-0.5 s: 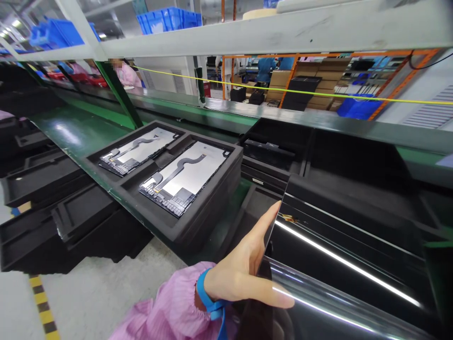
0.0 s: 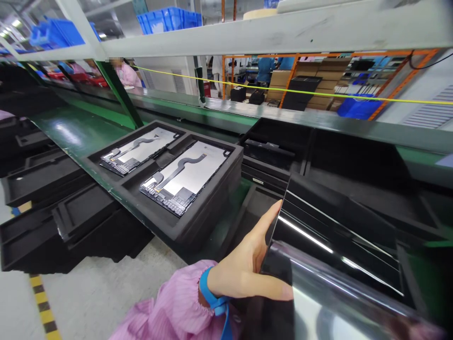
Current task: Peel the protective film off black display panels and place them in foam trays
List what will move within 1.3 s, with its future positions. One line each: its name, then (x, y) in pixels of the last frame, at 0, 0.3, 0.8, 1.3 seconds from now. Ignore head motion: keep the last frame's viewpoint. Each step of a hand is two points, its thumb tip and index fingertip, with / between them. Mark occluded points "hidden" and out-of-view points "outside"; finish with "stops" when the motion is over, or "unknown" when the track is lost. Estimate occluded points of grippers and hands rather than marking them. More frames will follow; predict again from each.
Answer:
black display panel: (333, 269) (327, 272) (301, 275) (329, 286)
clear protective film: (333, 297) (327, 268) (304, 259) (320, 211)
left hand: (300, 306)/(286, 200) (302, 297)/(292, 203) (278, 227)/(282, 193) (275, 209)/(277, 190)

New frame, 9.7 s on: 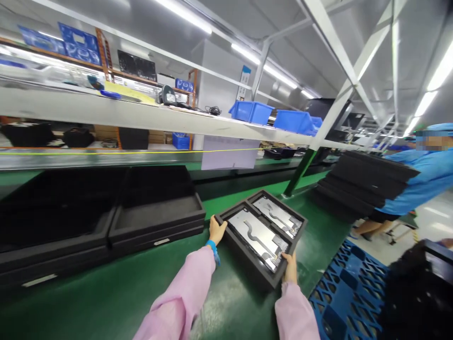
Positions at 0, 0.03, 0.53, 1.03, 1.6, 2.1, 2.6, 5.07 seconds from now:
black foam tray with panels: (262, 231) (262, 234) (229, 303) (150, 330) (141, 334) outside stops
black display panel: (256, 238) (256, 240) (196, 333) outside outside outside outside outside
left hand: (224, 219)/(220, 214) (223, 221)/(219, 216) (144, 276)/(146, 265) outside outside unknown
right hand: (286, 246)/(283, 244) (287, 248)/(284, 245) outside outside (95, 274)/(111, 265) unknown

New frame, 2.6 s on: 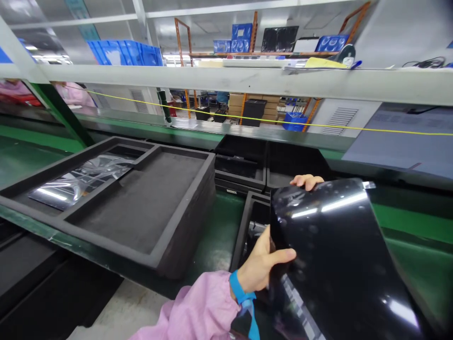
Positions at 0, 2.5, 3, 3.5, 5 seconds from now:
black display panel: (336, 264) (278, 250) (258, 232) (255, 249) (264, 236)
clear protective film: (336, 264) (281, 259) (258, 239) (255, 249) (274, 264)
left hand: (299, 254)/(292, 224) (256, 237)/(235, 202) (281, 203)/(274, 190) unknown
right hand: (311, 166)/(287, 177) (326, 200)/(318, 215) (288, 186)/(286, 194) (297, 183)/(291, 187) (310, 230)/(308, 243)

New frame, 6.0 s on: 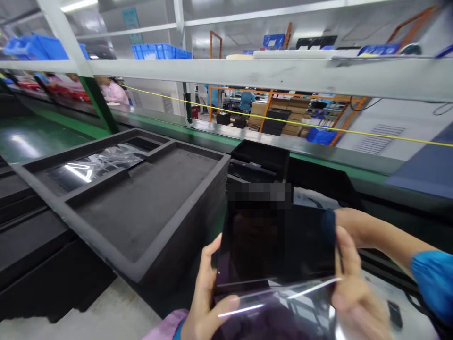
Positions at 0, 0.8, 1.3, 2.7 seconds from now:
black display panel: (277, 283) (255, 284) (255, 279) (252, 267)
clear protective film: (280, 314) (256, 311) (254, 306) (255, 283)
left hand: (241, 289)/(222, 233) (223, 282)/(199, 235) (225, 279)/(214, 232) (225, 259)/(226, 237)

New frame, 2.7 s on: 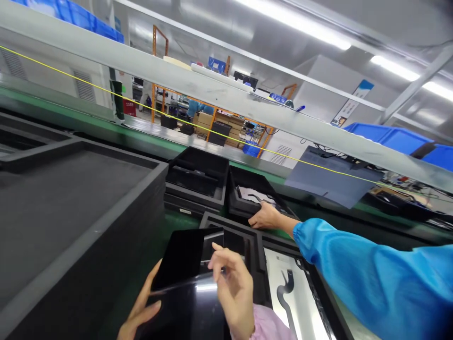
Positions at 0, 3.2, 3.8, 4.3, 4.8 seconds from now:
black display panel: (188, 288) (185, 285) (181, 287) (179, 285) (180, 282)
clear protective film: (190, 307) (189, 306) (182, 303) (179, 299) (178, 295)
right hand: (220, 266)/(216, 255) (205, 217)/(203, 228) (195, 228)/(192, 225) (199, 261)/(204, 270) (198, 264)/(205, 273)

